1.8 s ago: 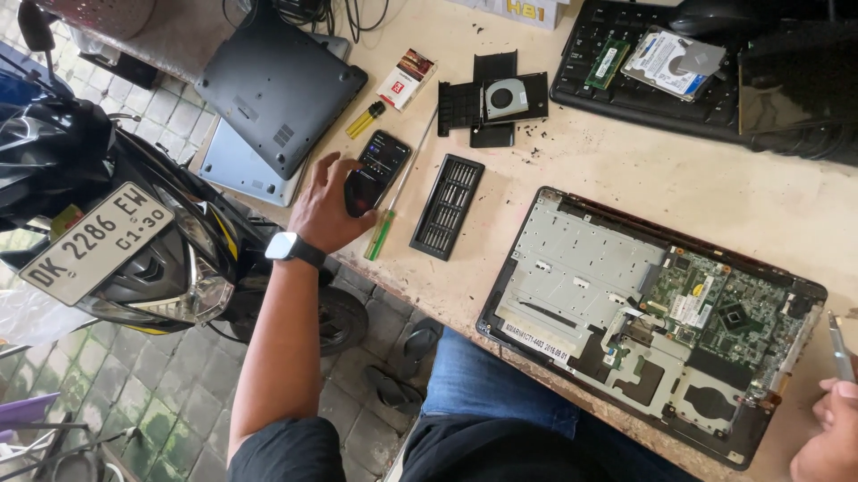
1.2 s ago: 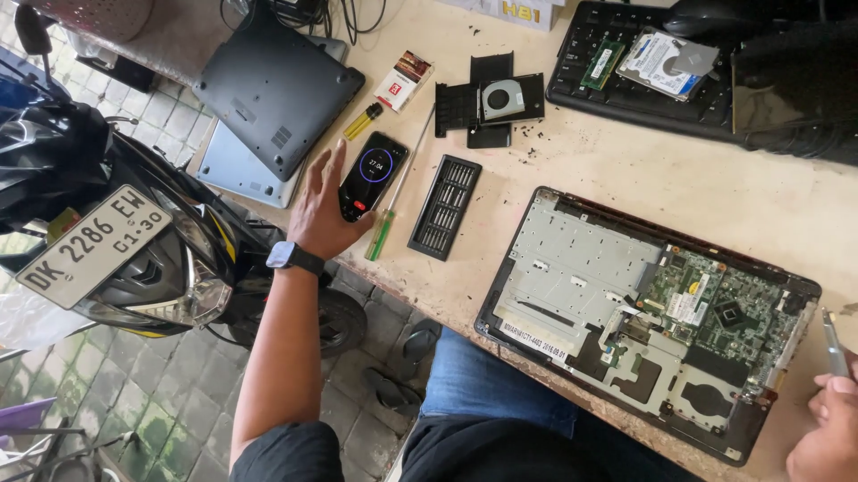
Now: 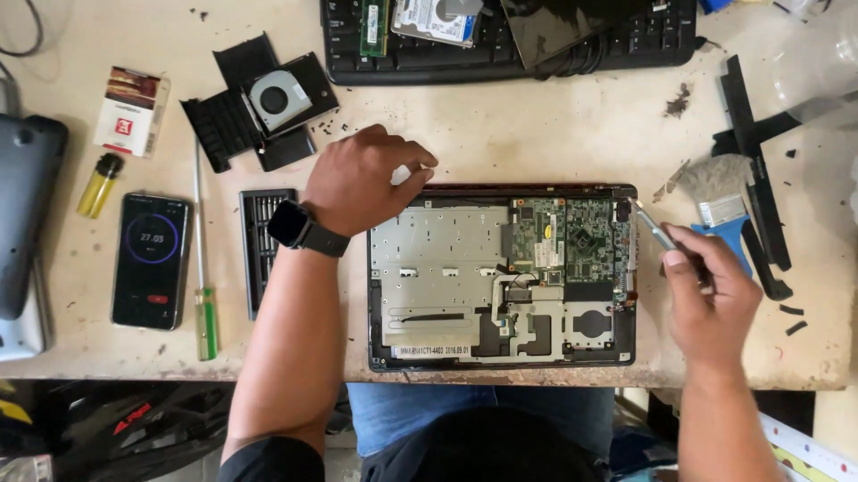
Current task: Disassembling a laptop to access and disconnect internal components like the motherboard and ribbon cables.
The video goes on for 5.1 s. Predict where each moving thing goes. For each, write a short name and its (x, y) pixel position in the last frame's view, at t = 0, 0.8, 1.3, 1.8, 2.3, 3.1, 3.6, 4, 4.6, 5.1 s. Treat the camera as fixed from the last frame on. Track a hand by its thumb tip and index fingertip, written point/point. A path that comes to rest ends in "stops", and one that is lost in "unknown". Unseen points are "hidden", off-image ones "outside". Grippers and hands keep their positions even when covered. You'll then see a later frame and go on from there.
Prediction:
silver precision screwdriver: (662, 236) (563, 201) hidden hidden hidden (527, 199) (532, 199) (551, 202) (578, 206) (602, 210)
left hand: (423, 168)/(429, 165) (447, 173)/(445, 165) (511, 253)/(520, 243) (508, 250)/(523, 242) (507, 249)/(523, 241) (506, 252)/(519, 241) (505, 254)/(518, 241) (503, 252)/(516, 241) (504, 253)/(516, 242) (507, 224)/(518, 216)
right hand: (668, 253)/(671, 231) (581, 217)/(564, 192) (604, 195)/(549, 172) (600, 203)/(540, 178) (584, 198)/(527, 183) (579, 192)/(530, 178) (562, 193)/(537, 180) (557, 195)/(555, 205) (540, 197)/(557, 212) (583, 213)/(583, 200)

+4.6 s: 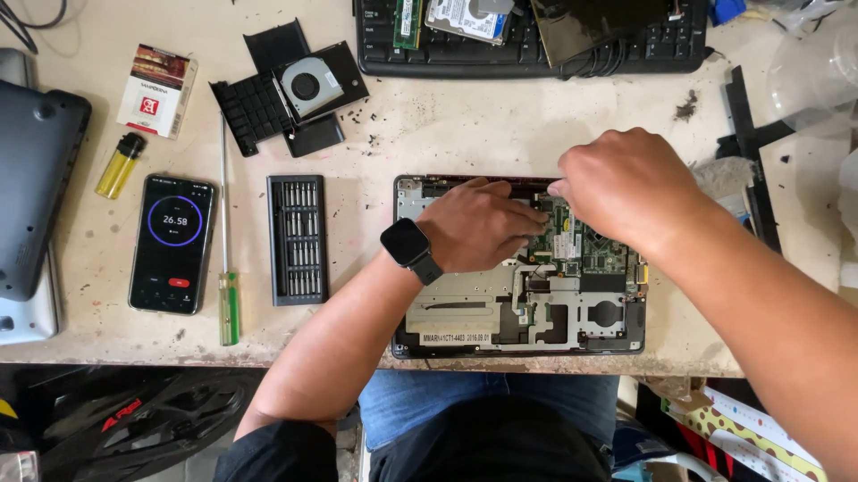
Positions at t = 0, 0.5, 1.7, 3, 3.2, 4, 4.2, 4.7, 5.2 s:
silver precision screwdriver: (606, 197) (629, 201) (700, 205) (705, 242) (700, 244) (697, 240) stops
left hand: (530, 242)/(541, 232) (539, 213)/(548, 205) (547, 230)/(563, 212) (549, 228)/(559, 209) (549, 230)/(561, 207) (552, 232)/(568, 192) stops
right hand: (573, 187)/(587, 203) (613, 203)/(609, 192) (719, 205)/(733, 199) (724, 242)/(729, 234) (721, 243)/(725, 238) (718, 239)/(724, 235) (715, 240)/(723, 234) stops

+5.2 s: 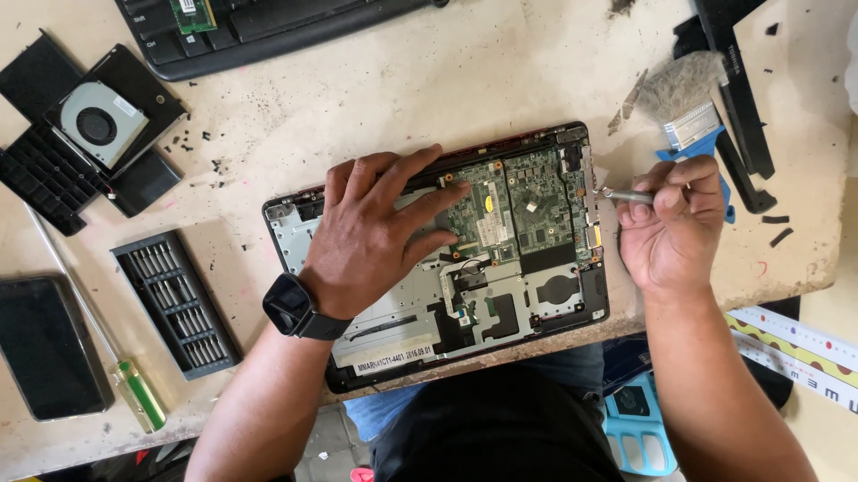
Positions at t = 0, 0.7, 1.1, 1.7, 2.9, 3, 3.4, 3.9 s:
silver precision screwdriver: (642, 197) (645, 198) (645, 192) (667, 220) (675, 226) (675, 228) (678, 228) (675, 249)
left hand: (456, 234)/(463, 188) (522, 273)/(525, 257) (586, 291)/(595, 282) (586, 287)/(598, 288) (563, 304)/(595, 301) (587, 314)/(594, 295) (588, 292)/(572, 278) (628, 306)/(600, 273)
right hand: (663, 193)/(676, 181) (665, 195)/(678, 187) (673, 186)/(682, 177) (683, 214)/(694, 215) (696, 226)/(707, 222) (694, 227)/(705, 223) (698, 228)/(709, 224) (679, 250)/(702, 234)

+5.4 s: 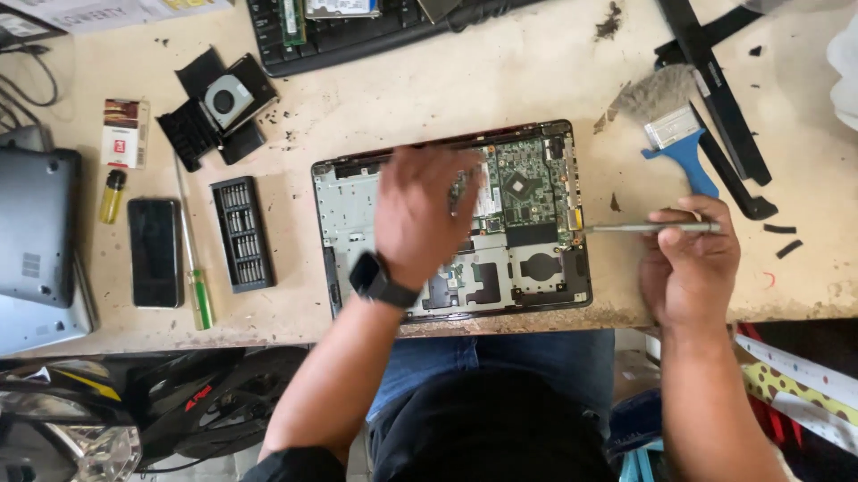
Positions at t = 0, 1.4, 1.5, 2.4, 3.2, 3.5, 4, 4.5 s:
silver precision screwdriver: (654, 228) (650, 227) (651, 226) (673, 227) (638, 209) (635, 200) (624, 184) (624, 184)
left hand: (477, 167)/(484, 160) (556, 256)/(546, 254) (553, 253)/(545, 256) (561, 257)/(564, 238) (550, 254)/(549, 243) (552, 268)/(551, 254) (549, 294)/(541, 277) (503, 276)/(500, 257)
right hand: (661, 234)/(684, 203) (644, 223)/(678, 210) (643, 221)/(678, 208) (696, 214)/(715, 200) (632, 208)/(661, 218) (631, 209)/(633, 206) (572, 252)/(587, 243) (570, 244)/(582, 239)

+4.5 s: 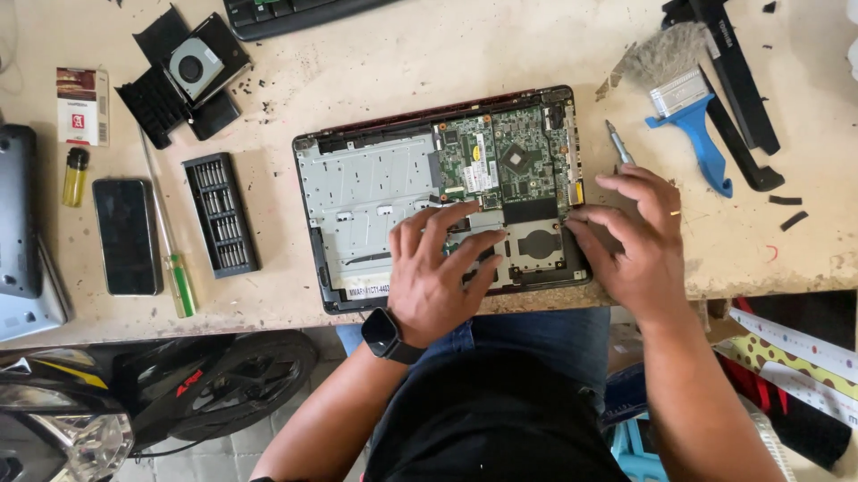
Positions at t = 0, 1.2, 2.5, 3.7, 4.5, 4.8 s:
left hand: (498, 257)/(494, 237) (561, 232)/(555, 218) (558, 248)/(558, 221) (561, 225)/(553, 225) (556, 228)/(550, 229) (558, 238)/(552, 230)
right hand: (567, 222)/(580, 217) (575, 227)/(577, 218) (576, 225)/(583, 221) (574, 229)/(577, 224) (586, 237)/(586, 204) (575, 227)/(585, 220)

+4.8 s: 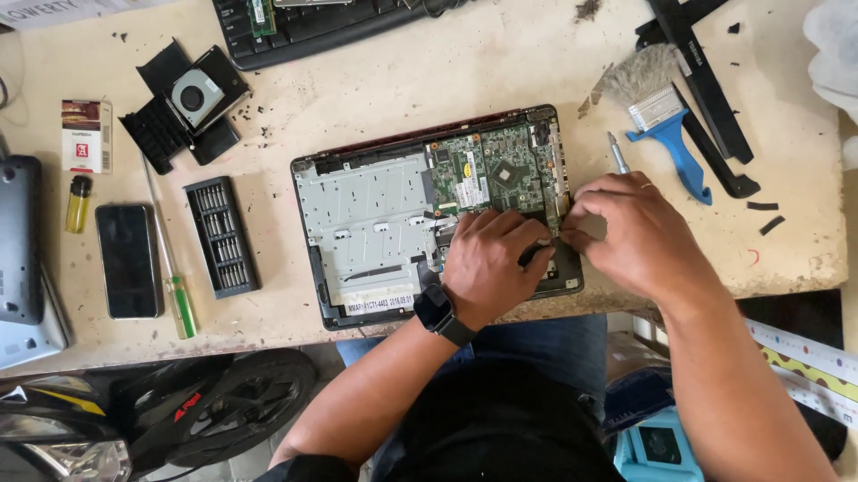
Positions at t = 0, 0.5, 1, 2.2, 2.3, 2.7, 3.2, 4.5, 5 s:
left hand: (549, 247)/(543, 239) (547, 245)/(539, 237) (547, 241)/(537, 238) (543, 238)/(535, 228) (543, 239)/(533, 229) (545, 252)/(532, 240) (537, 273)/(544, 250) (323, 184)/(324, 168) (390, 134)/(397, 127)
right hand: (565, 236)/(575, 228) (592, 242)/(576, 223) (567, 237)/(576, 231) (581, 239)/(561, 223) (580, 236)/(565, 222) (571, 240)/(567, 231) (578, 242)/(573, 228) (552, 251)/(547, 240) (538, 259)/(545, 238)

